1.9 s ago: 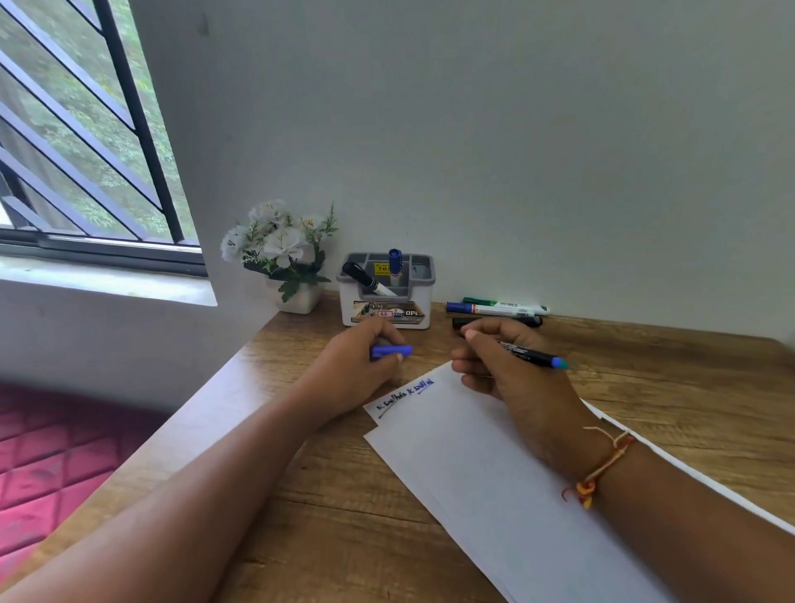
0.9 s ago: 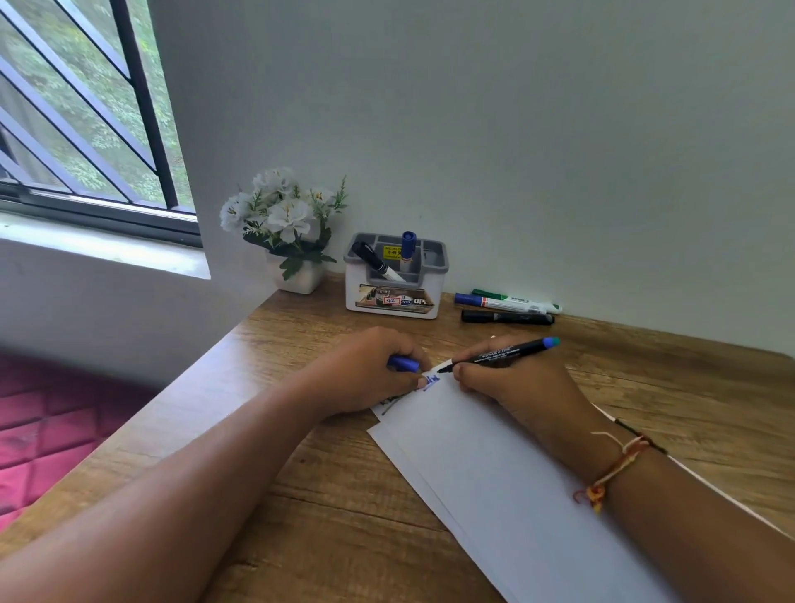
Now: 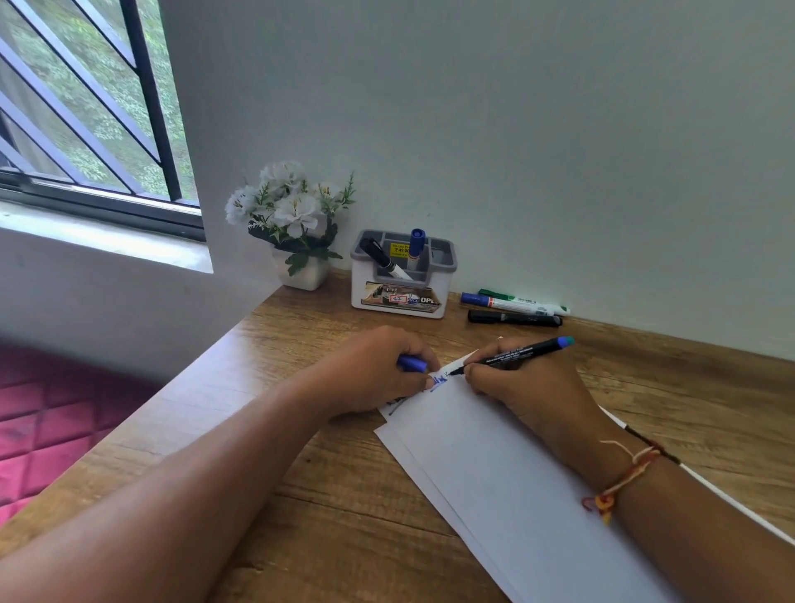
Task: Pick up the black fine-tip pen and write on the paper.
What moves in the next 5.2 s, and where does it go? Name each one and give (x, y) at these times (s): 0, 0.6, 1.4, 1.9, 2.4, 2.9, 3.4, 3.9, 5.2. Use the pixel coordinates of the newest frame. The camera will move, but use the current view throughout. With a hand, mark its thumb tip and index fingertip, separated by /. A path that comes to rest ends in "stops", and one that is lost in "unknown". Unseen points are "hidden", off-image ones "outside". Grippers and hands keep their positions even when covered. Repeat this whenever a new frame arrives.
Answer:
black fine-tip pen with blue end: (514, 356) (517, 356) (518, 354) (519, 352) (520, 353) (523, 351) (522, 349) (527, 350) (500, 347)
slim blue pen cap: (412, 363) (413, 363) (414, 363) (413, 363) (414, 363) (413, 363) (414, 362) (414, 363) (431, 347)
left hand: (428, 380)/(443, 367) (429, 380)/(443, 368) (431, 380)/(443, 368) (430, 381)/(443, 368) (431, 380)/(443, 367) (431, 381)/(444, 368) (431, 381)/(443, 368) (432, 381)/(444, 367) (442, 357)/(457, 345)
right hand: (472, 372)/(465, 365) (474, 371)/(466, 364) (475, 368)/(469, 361) (476, 366)/(469, 360) (477, 364)/(471, 357) (482, 364)/(475, 365) (484, 363)/(481, 368) (488, 360)/(485, 366) (504, 331)/(479, 336)

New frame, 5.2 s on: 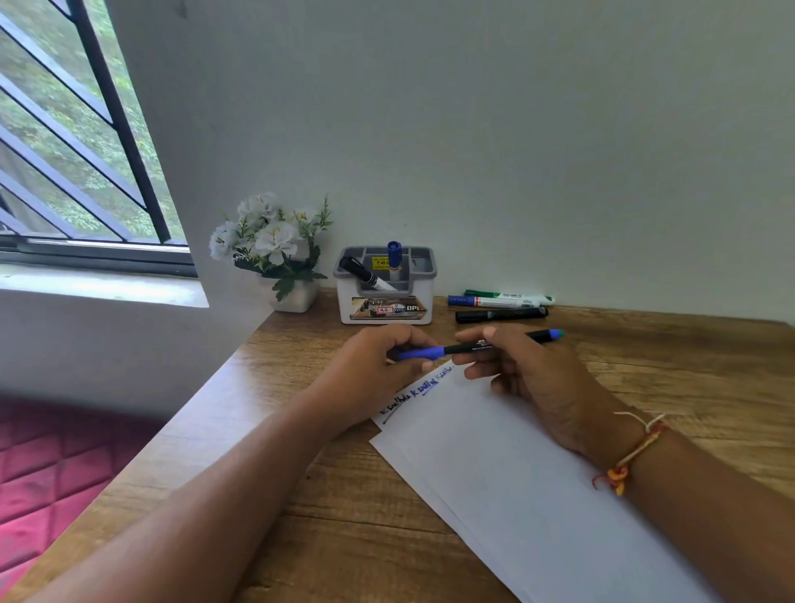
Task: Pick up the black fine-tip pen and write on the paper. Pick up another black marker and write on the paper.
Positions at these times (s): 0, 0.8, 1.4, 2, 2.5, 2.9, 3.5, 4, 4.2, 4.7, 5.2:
black fine-tip pen with blue end: (484, 344) (460, 274) (401, 250) (423, 270) stops
slim blue pen cap: (420, 353) (413, 300) (389, 237) (423, 264) stops
all-black marker: (502, 315) (502, 315) (502, 315) (502, 315) (503, 315) (484, 304) (521, 344) (524, 342) (527, 343) (534, 337) (515, 339)
black marker cap: (471, 317) (471, 317) (471, 317) (471, 317) (475, 320) (447, 318) (458, 365) (464, 358) (460, 354) (399, 350) (408, 364)
left hand: (429, 361)/(442, 348) (428, 313)/(422, 292) (408, 238)/(396, 226) (469, 315)/(471, 315) (466, 323)/(464, 320) (447, 322)/(454, 312) (475, 375)/(477, 342) (469, 366)/(479, 349) (459, 361)/(473, 338) (419, 356)/(426, 352) (421, 370)/(431, 366)
right hand: (484, 329)/(460, 337) (488, 310)/(467, 332) (472, 326)/(460, 343) (473, 332)/(463, 348) (487, 345)/(474, 352) (476, 333)/(465, 359) (473, 333)/(462, 361) (473, 333)/(465, 355) (473, 333)/(458, 351) (478, 334)/(470, 344) (467, 336)/(453, 347)

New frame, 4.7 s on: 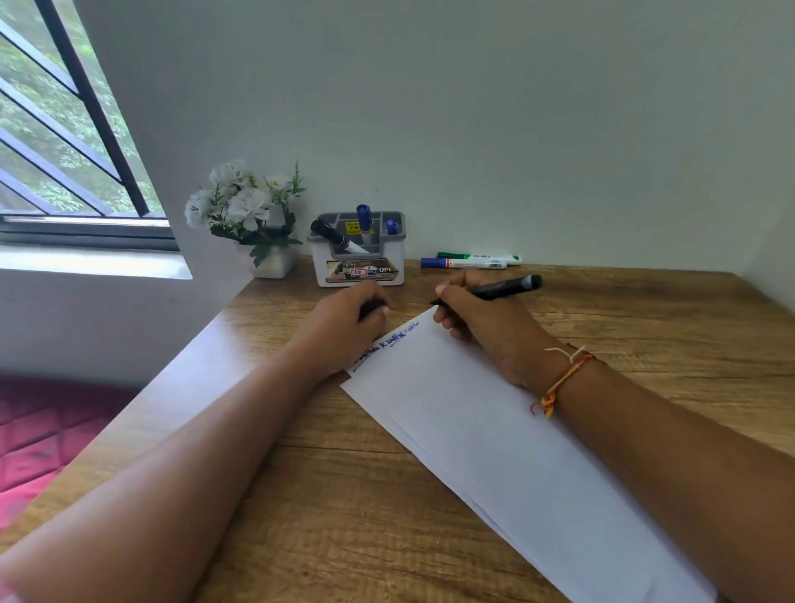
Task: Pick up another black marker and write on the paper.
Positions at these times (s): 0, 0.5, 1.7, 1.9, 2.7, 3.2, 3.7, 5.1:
all-black marker: (493, 290) (474, 293) (461, 296) (458, 298) (464, 294) (464, 295) (464, 294) (468, 289)
black marker cap: (370, 307) (379, 320) stops
left hand: (387, 311)/(394, 307) (390, 324)/(400, 320) (396, 324)/(402, 323) stops
right hand: (439, 288)/(432, 297) (430, 290)/(418, 301) (429, 312)/(430, 319) (426, 313)/(423, 313) (433, 309)/(433, 316) (432, 312)/(431, 315) (433, 309)/(430, 311) (438, 305)/(442, 315)

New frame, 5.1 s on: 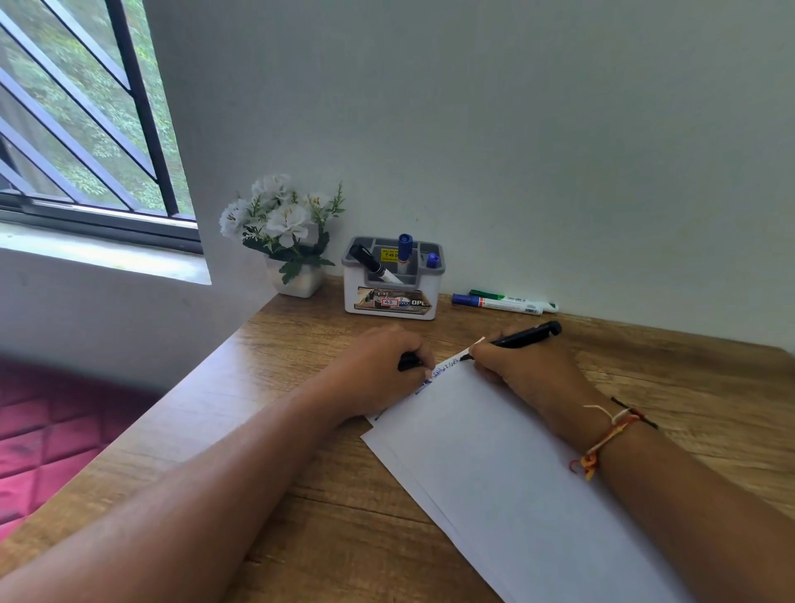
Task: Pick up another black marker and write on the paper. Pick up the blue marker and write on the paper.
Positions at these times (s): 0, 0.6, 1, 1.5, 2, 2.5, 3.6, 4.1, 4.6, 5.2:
all-black marker: (515, 339) (527, 336) (526, 332) (514, 341) (495, 341) (502, 334) (456, 330) (494, 204) (438, 247) (432, 255)
black marker cap: (409, 361) (408, 360) (424, 340) (435, 348) (438, 343) (447, 342) (424, 297) (528, 177) (447, 235) (438, 247)
left hand: (428, 369)/(437, 366) (422, 367)/(435, 363) (426, 359)/(431, 309) (431, 366)/(443, 328) (437, 357)/(442, 340) (437, 352)/(442, 339) (427, 314)/(418, 290) (411, 307)/(407, 291) (418, 310)/(412, 295) (421, 316)/(416, 297)
right hand: (476, 351)/(481, 362) (481, 326)/(485, 340) (496, 315)/(477, 315) (479, 335)/(475, 339) (481, 335)/(474, 339) (485, 330)/(475, 329) (454, 332)/(444, 328) (484, 206)/(496, 198) (439, 243)/(446, 233) (499, 308)/(489, 299)

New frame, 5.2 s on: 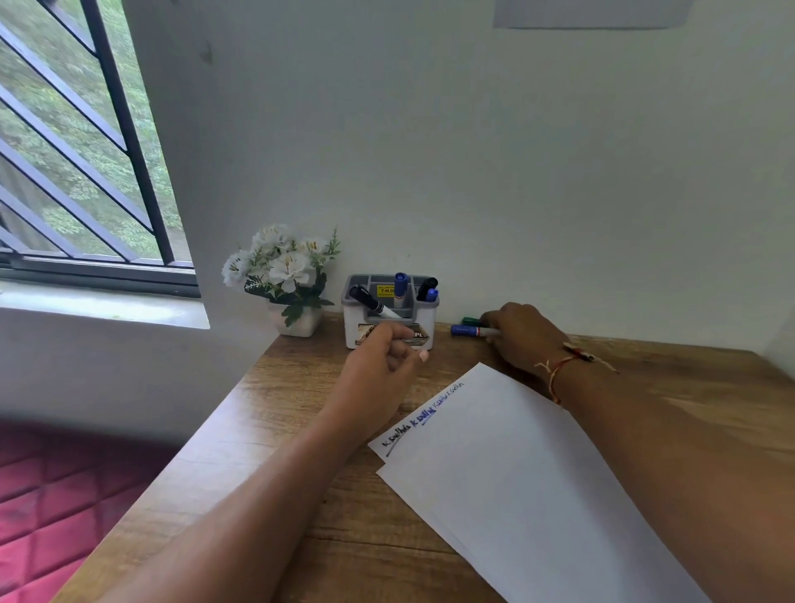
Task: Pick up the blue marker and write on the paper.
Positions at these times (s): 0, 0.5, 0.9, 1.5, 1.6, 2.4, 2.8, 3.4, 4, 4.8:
blue whiteboard marker with white barrel: (489, 332) (484, 333) (482, 385) (476, 387) (477, 386) (507, 357) (518, 324) (519, 390) (512, 377) (506, 372)
wide blue marker cap: (463, 331) (450, 324) (446, 368) (440, 368) (440, 367) (407, 342) (420, 376) (420, 392) (418, 397) (425, 403)
left hand: (422, 350)/(415, 332) (432, 356)/(425, 340) (449, 374)/(445, 356) (456, 371)/(446, 383) (458, 369)/(448, 384) (417, 343)/(413, 343) (429, 383)/(439, 363) (432, 398)/(441, 390) (440, 411)/(442, 397) (448, 408)/(451, 394)
right hand: (492, 333)/(481, 325) (473, 338)/(468, 334) (470, 384)/(466, 384) (456, 383)/(445, 387) (455, 381)/(451, 392) (509, 338)/(489, 318) (512, 348)/(498, 337) (483, 380)/(478, 386) (473, 389)/(469, 387) (470, 387)/(476, 392)

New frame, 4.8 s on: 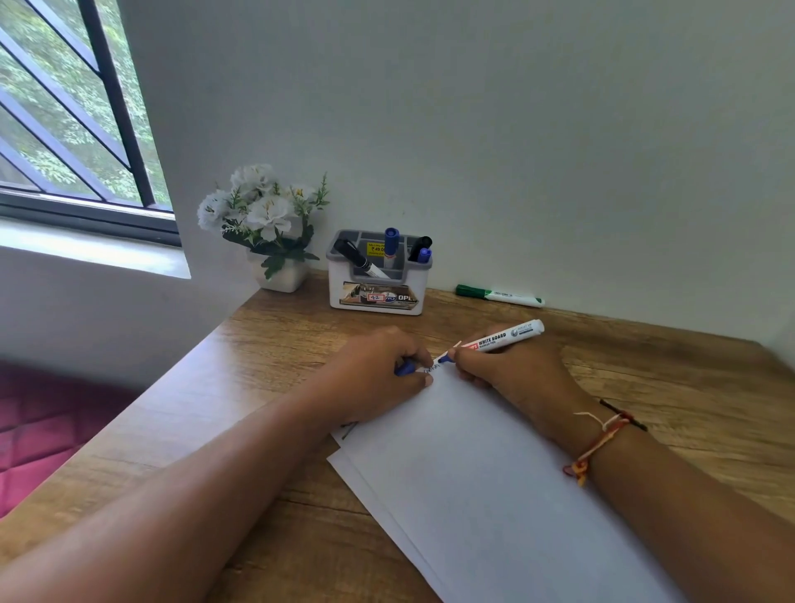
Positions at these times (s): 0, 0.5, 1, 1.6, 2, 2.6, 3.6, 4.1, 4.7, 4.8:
blue whiteboard marker with white barrel: (496, 341) (497, 341) (502, 335) (501, 338) (507, 335) (506, 335) (511, 332) (523, 330) (509, 318) (503, 321)
wide blue marker cap: (406, 368) (406, 367) (406, 367) (406, 367) (406, 368) (406, 368) (407, 368) (405, 369) (416, 340) (418, 341)
left hand: (430, 375)/(435, 361) (431, 375)/(435, 361) (431, 376)/(435, 362) (429, 375)/(435, 361) (429, 375)/(434, 361) (430, 377)/(434, 360) (430, 374)/(434, 359) (430, 381)/(429, 341) (431, 354)/(428, 334) (431, 354)/(429, 335)
right hand: (456, 354)/(461, 361) (458, 357)/(461, 362) (461, 348)/(468, 355) (461, 352)/(465, 355) (463, 348)/(466, 349) (462, 346)/(476, 354) (466, 345)/(473, 352) (479, 332)/(480, 337) (479, 306)/(455, 324) (476, 309)/(452, 324)

